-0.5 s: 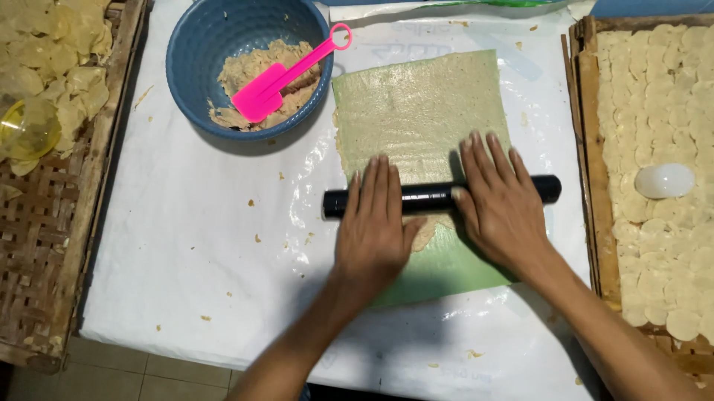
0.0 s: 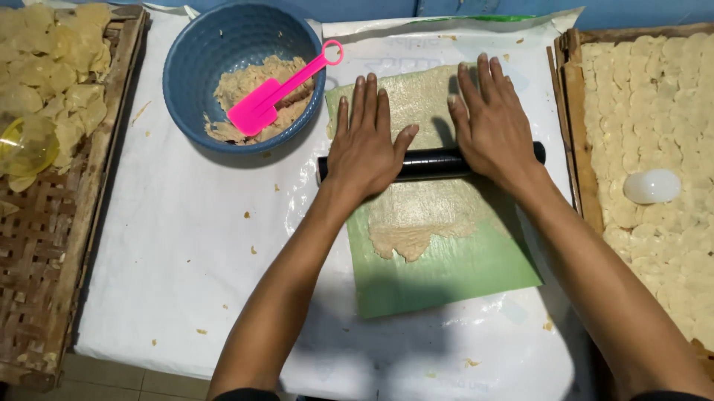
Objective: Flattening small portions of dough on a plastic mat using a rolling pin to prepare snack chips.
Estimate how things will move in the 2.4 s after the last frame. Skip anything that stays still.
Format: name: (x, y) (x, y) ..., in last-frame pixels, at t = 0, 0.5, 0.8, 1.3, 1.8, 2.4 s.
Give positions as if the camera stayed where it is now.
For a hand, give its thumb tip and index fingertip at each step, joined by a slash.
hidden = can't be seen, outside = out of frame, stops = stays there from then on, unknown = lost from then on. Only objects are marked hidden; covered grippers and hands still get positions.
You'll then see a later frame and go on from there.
black rolling pin: (432, 163) (432, 217) (429, 168) (447, 220) (435, 186) (433, 197)
green plastic mat with flattened dough: (428, 188) (428, 188) (428, 188) (422, 181) (417, 158) (412, 154)
left hand: (412, 124)/(378, 91) (421, 247)/(392, 195) (410, 129)/(372, 93) (425, 256)/(412, 205) (383, 208)/(387, 175) (396, 181)/(369, 143)
right hand: (450, 100)/(464, 64) (452, 212)/(459, 163) (440, 105)/(453, 65) (457, 291)/(467, 215) (423, 280)/(416, 246) (445, 175)/(455, 133)

